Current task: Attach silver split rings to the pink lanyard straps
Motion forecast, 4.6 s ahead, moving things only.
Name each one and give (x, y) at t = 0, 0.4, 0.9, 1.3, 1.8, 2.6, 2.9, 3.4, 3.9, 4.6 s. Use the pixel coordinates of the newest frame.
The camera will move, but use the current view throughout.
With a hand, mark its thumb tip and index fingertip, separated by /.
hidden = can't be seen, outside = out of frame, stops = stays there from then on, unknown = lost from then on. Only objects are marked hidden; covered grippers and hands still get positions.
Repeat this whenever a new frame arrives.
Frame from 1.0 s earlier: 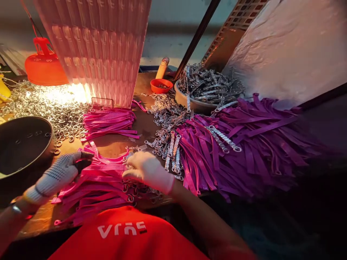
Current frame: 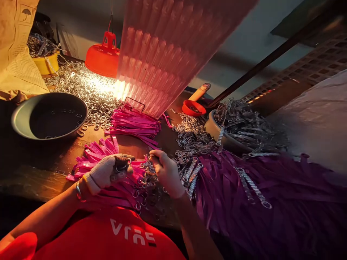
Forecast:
pink lanyard strap: hidden hidden hidden (149, 136) (148, 136) (136, 161) (132, 171) (128, 154) hidden hidden
handful of silver split rings: (120, 167) (123, 173) hidden hidden hidden hidden hidden hidden (123, 155) hidden
silver snap hook: (149, 157) (132, 166) (147, 156) (158, 150) (157, 152) (139, 154) (144, 155) (152, 156) hidden hidden
left hand: (128, 161)/(133, 161) (134, 165)/(133, 171) (145, 161)/(136, 168) (153, 138)/(150, 139) (154, 134)/(153, 134) (139, 159)/(136, 164) (138, 164)/(134, 169) (110, 150)/(118, 146) (130, 152)/(133, 148) (134, 167)/(137, 154)
right hand: (153, 159)/(149, 155) (136, 169)/(133, 164) (144, 164)/(142, 170) (160, 151)/(154, 151) (160, 153)/(157, 149) (142, 159)/(140, 151) (138, 166)/(140, 164) (141, 166)/(146, 164) (171, 154)/(168, 153) (137, 166)/(135, 159)

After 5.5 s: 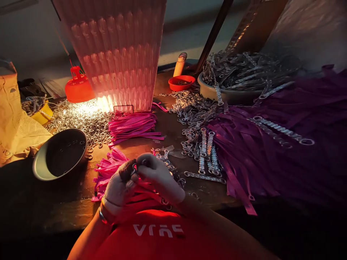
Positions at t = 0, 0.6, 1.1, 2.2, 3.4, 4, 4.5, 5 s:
pink lanyard strap: hidden hidden hidden hidden (139, 136) (130, 169) (140, 179) (142, 173)
handful of silver split rings: hidden hidden hidden hidden (135, 150) (122, 154) hidden hidden
silver snap hook: (136, 166) (136, 170) hidden (144, 165) hidden hidden hidden hidden
right hand: (138, 166)/(138, 162) (139, 170)/(132, 167) (139, 166)/(134, 164) (144, 168)/(149, 170) (150, 139)/(150, 144) (145, 163)/(139, 160) (149, 162)/(145, 159) (148, 166)/(143, 158)

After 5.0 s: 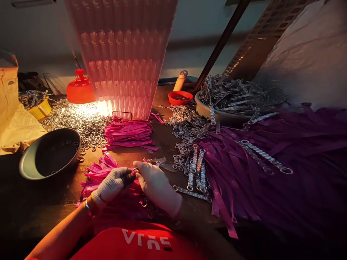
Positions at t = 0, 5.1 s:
right hand: (139, 176)/(135, 167) (174, 136)/(173, 138)

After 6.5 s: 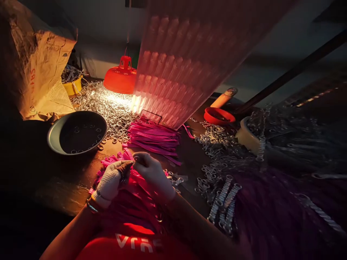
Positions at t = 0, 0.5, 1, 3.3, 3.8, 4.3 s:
pink lanyard strap: hidden hidden hidden (154, 197) (152, 197) (150, 172)
handful of silver split rings: (130, 174) (144, 175) (160, 175) hidden hidden hidden
silver snap hook: (133, 160) (147, 172) (168, 172) hidden hidden hidden
left hand: (132, 163)/(130, 171) (151, 182)/(146, 181) (173, 168)/(165, 173) (161, 190)/(155, 190) (163, 196)/(158, 198) (123, 155)/(129, 149)
right hand: (134, 163)/(132, 157) (149, 174)/(149, 172) (168, 174)/(168, 182) (162, 179)/(158, 179) (158, 194)/(157, 190) (177, 180)/(183, 181)

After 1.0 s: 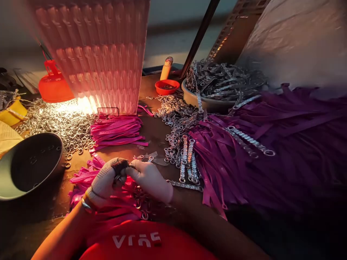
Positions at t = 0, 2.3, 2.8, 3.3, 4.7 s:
pink lanyard strap: hidden (122, 197) (123, 197) (113, 174) hidden
handful of silver split rings: (119, 174) hidden hidden hidden (105, 195)
left hand: (128, 162)/(124, 169) (124, 187)/(120, 190) (128, 192)/(124, 195) (79, 172)/(85, 162) (107, 181)/(112, 174)
right hand: (128, 168)/(132, 175) (124, 176)/(123, 176) (129, 190)/(129, 186) (140, 169)/(147, 165) (113, 183)/(115, 174)

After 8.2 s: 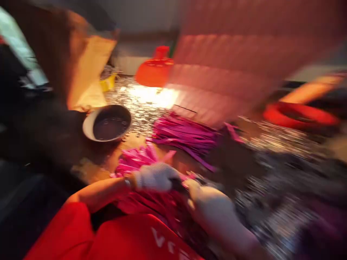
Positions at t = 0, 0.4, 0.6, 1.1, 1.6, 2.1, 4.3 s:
pink lanyard strap: (172, 170) (180, 161) hidden hidden hidden hidden hidden
handful of silver split rings: hidden (155, 147) (170, 149) (180, 165) (166, 167) (114, 163) hidden
silver snap hook: hidden hidden hidden (190, 164) (174, 163) hidden hidden
left hand: (172, 186)/(177, 190) (158, 144)/(164, 139) (175, 145)/(180, 143) (193, 161)/(193, 161) (176, 162)/(175, 161) (119, 156)/(121, 158) unknown
right hand: (184, 189)/(186, 192) (217, 169)/(219, 170) (255, 168)/(251, 168) (196, 165)/(193, 157) (175, 165)/(173, 157) (138, 151)/(136, 150) (104, 139)/(99, 138)

